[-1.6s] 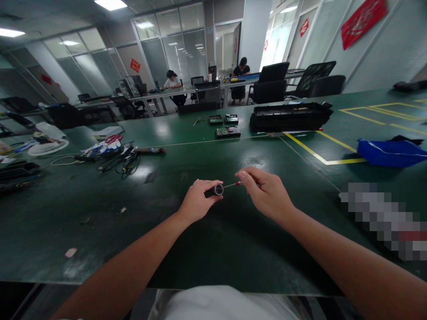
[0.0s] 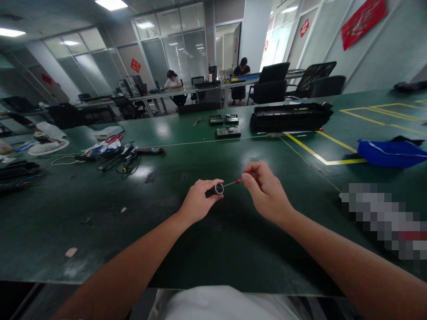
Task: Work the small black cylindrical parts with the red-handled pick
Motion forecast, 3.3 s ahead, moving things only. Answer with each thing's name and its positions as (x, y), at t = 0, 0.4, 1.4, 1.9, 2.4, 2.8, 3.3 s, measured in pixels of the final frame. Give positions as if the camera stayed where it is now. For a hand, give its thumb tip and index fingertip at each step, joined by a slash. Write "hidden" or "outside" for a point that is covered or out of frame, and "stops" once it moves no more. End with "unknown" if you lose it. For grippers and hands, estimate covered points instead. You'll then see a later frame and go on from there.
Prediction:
black cylinder with silver rim: (216, 189) (218, 190) (217, 191) (216, 189) (205, 182) (217, 200) (220, 200)
left hand: (221, 195)/(225, 182) (222, 195)/(226, 181) (223, 197)/(225, 182) (222, 196)/(224, 180) (209, 180)/(210, 175) (223, 201)/(227, 198) (228, 204)/(225, 200)
right hand: (244, 175)/(242, 172) (249, 163)/(245, 171) (246, 172)/(243, 175) (243, 175)/(241, 176) (241, 174)/(240, 174) (241, 174)/(239, 176) (238, 176)/(237, 178)

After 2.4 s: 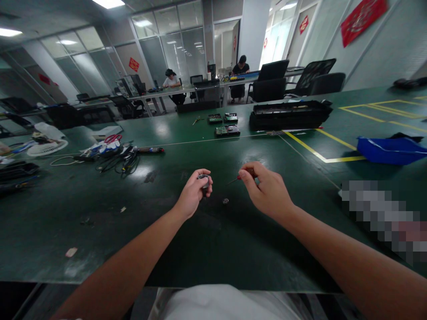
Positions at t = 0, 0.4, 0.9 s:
black cylinder with silver rim: (204, 181) (216, 199) (219, 199)
left hand: (208, 179)/(209, 174) (222, 199)/(227, 196) (227, 203)/(225, 199)

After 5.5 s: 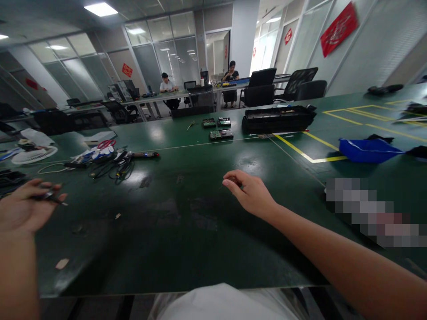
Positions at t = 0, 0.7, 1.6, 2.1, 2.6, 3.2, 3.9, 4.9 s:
red-handled pick: hidden (236, 189) (228, 180) (229, 181) (226, 184) (228, 185) (229, 187) (232, 179)
black cylinder with silver rim: (47, 196) (211, 192) (206, 186) (205, 188) (205, 189) stops
left hand: (61, 186)/(58, 179) (220, 202)/(220, 184) (212, 193)/(212, 179) (212, 194)/(212, 180) (212, 196)/(213, 182) stops
right hand: (224, 182)/(223, 181) (235, 177)/(235, 182) (232, 176)/(233, 177) (232, 175)/(236, 180) (228, 182)/(232, 181) (231, 183)/(225, 177) (231, 181)/(225, 179) (236, 169)/(234, 174)

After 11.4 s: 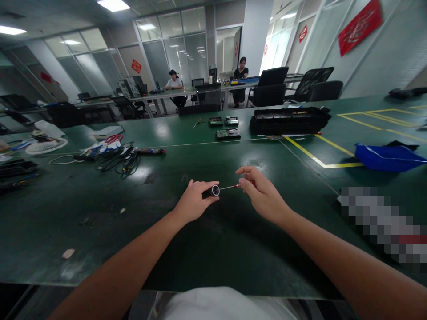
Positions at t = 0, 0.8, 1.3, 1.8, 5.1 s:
red-handled pick: (236, 186) (241, 177) (248, 170) (247, 170) (241, 175)
black cylinder with silver rim: (211, 191) (209, 188) (214, 196) (231, 197) hidden
left hand: (217, 197)/(219, 183) (215, 193)/(217, 182) (230, 200)/(224, 199) (234, 203)/(233, 199) unknown
right hand: (240, 179)/(235, 175) (248, 167)/(245, 173) (259, 162)/(254, 165) (257, 163)/(253, 166) (247, 168)/(245, 171)

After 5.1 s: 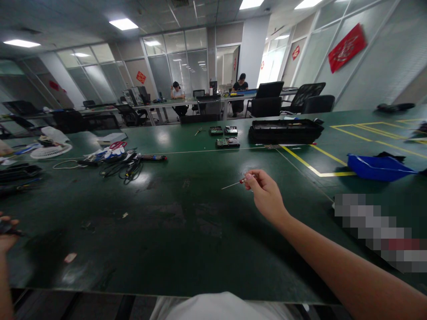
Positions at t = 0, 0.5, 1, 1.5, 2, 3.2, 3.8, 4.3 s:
black cylinder with silver rim: hidden hidden (51, 202) (200, 175) (221, 198) (220, 196) (220, 194) (217, 195)

